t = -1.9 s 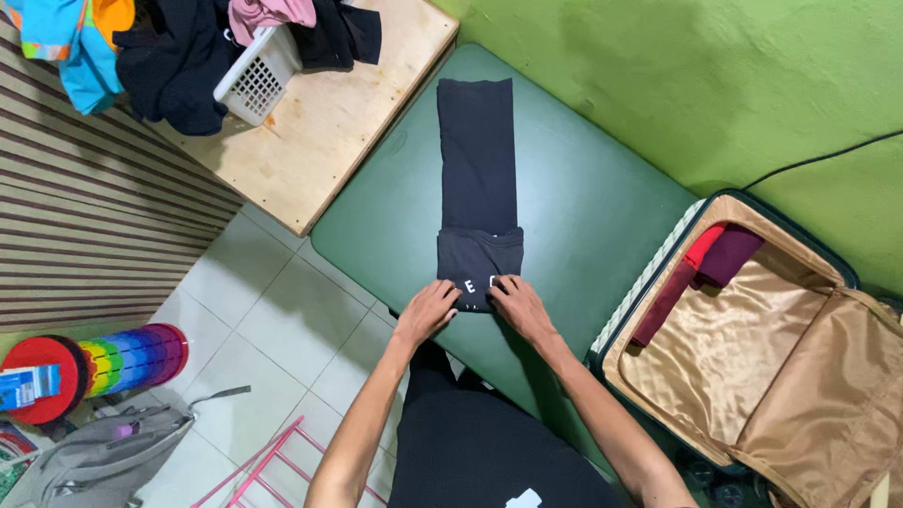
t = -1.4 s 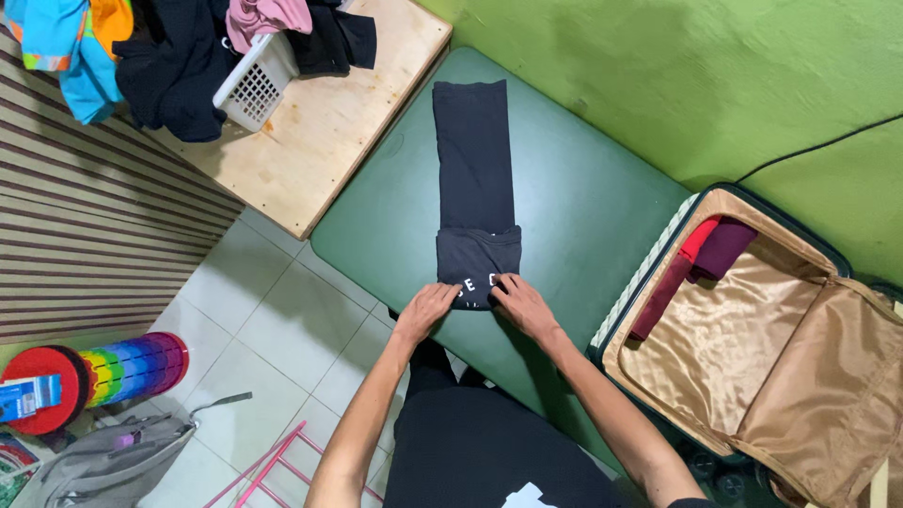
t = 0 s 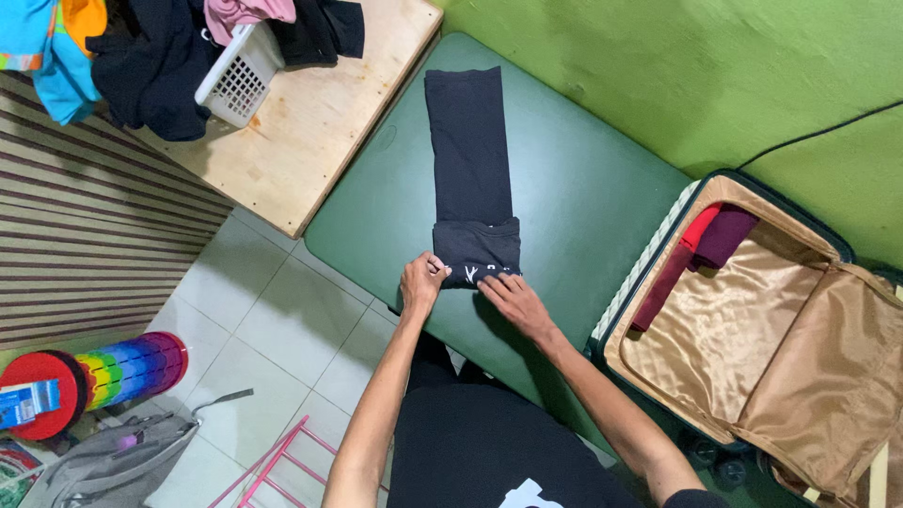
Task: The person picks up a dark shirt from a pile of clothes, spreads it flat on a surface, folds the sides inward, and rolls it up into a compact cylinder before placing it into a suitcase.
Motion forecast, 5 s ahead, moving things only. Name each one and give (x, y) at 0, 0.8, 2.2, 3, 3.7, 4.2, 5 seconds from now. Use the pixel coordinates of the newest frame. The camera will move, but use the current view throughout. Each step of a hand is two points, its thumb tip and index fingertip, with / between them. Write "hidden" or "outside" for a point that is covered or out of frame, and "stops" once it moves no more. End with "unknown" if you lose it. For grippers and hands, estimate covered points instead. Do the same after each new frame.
dark T-shirt with white lettering: (471, 181) (470, 179) (473, 170) (469, 166) (467, 163) (469, 162) (466, 148)
left hand: (449, 269)/(439, 267) (446, 287)/(449, 264) (450, 256)/(440, 247) (445, 242)/(438, 239) (447, 239)/(438, 231) (450, 228)/(435, 235) (447, 209)/(432, 214)
right hand: (497, 301)/(482, 285) (495, 283)/(487, 265) (517, 251)/(522, 247) (502, 257)/(501, 239) (500, 249)/(500, 233) (503, 240)/(508, 225) (503, 221)/(503, 204)

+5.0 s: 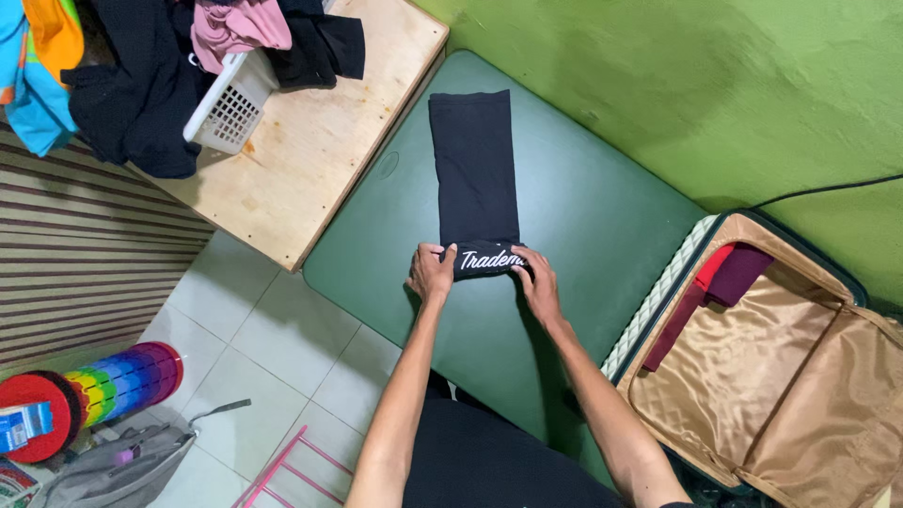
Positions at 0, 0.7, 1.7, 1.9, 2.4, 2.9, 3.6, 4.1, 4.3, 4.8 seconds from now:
dark T-shirt with white lettering: (476, 185) (474, 185) (471, 187) (467, 185) (465, 183) (465, 193) (462, 197) (454, 195) (454, 199) (458, 207)
left hand: (454, 246)/(438, 249) (455, 262)/(444, 250) (448, 236)/(436, 239) (445, 234)/(435, 237) (444, 233)/(433, 237) (441, 237)/(431, 241) (443, 277)/(445, 246) (439, 267)/(442, 240) (436, 268)/(431, 228) (436, 252)/(418, 243)
right hand: (514, 266)/(515, 248) (515, 254)/(513, 245) (514, 249)/(522, 235) (516, 244)/(525, 230) (509, 240)/(520, 220) (499, 251)/(501, 237) (498, 257)/(519, 243) (473, 270)/(471, 239) (478, 266)/(474, 243) (476, 260)/(476, 248)

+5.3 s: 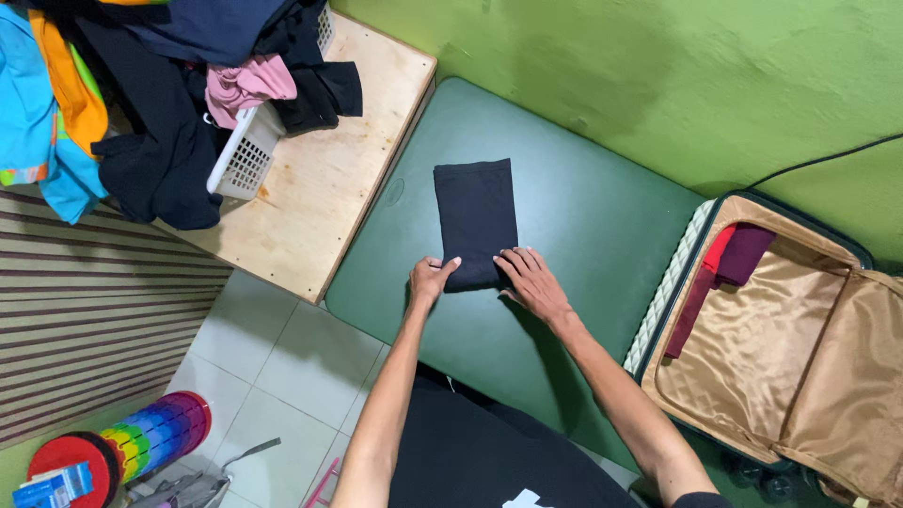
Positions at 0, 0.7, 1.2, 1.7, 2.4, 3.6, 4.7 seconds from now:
left hand: (458, 262)/(440, 266) (471, 283)/(464, 259) (452, 284)/(454, 256) (450, 272)/(454, 246) (451, 269)/(454, 244) (456, 256)/(448, 248) (449, 253)/(435, 251)
right hand: (498, 293)/(498, 254) (508, 280)/(494, 253) (502, 273)/(501, 247) (523, 265)/(527, 245) (519, 248)/(521, 245) (519, 253)/(514, 250) (500, 262)/(496, 245)

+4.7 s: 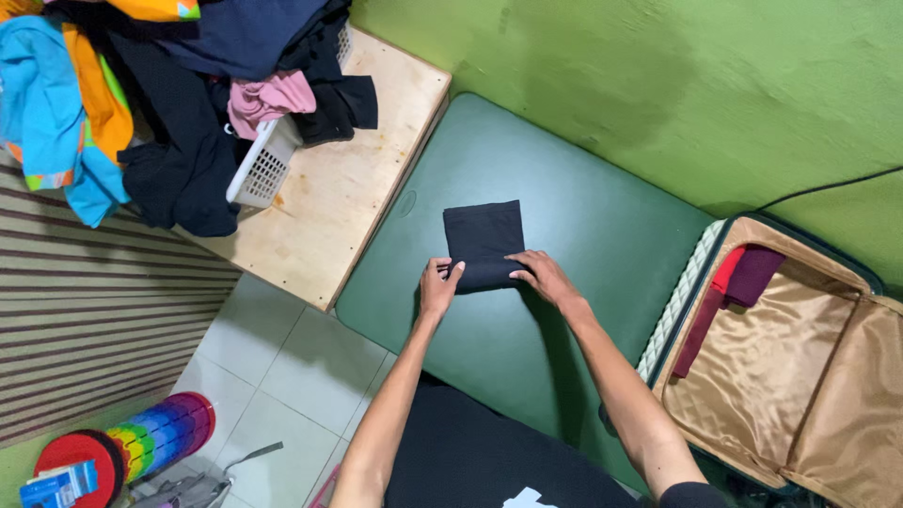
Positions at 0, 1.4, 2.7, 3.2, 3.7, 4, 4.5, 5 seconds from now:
dark T-shirt with white lettering: (485, 246) (483, 242) (476, 263) (479, 271) (480, 268) (477, 263) (468, 262) (496, 279)
left hand: (461, 263)/(448, 260) (459, 249)/(439, 255) (461, 266)/(443, 260) (457, 258)/(441, 263) (458, 250)/(439, 257) (458, 247)/(439, 260) (471, 276)/(453, 273) (504, 282)/(478, 275)
right hand: (512, 274)/(509, 256) (490, 282)/(482, 247) (480, 284)/(482, 261) (487, 293)/(494, 255) (499, 296)/(495, 266) (503, 283)/(492, 255) (490, 282)/(491, 256) (507, 293)/(513, 280)

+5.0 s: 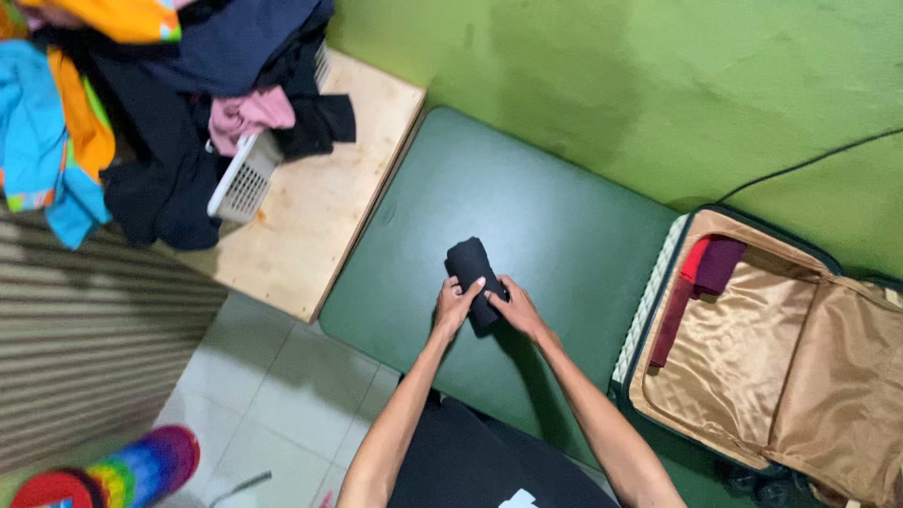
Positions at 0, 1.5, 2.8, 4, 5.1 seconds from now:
dark T-shirt with white lettering: (476, 279) (656, 307) (764, 297) (765, 287) (788, 297)
left hand: (483, 281)/(459, 278) (666, 312)/(628, 291) (700, 296)/(701, 262) (703, 297)/(708, 257) (724, 296)/(707, 259)
right hand: (487, 291)/(492, 279) (645, 333)/(679, 311) (757, 305)/(783, 301) (755, 279)/(801, 266) (775, 309)/(817, 287)

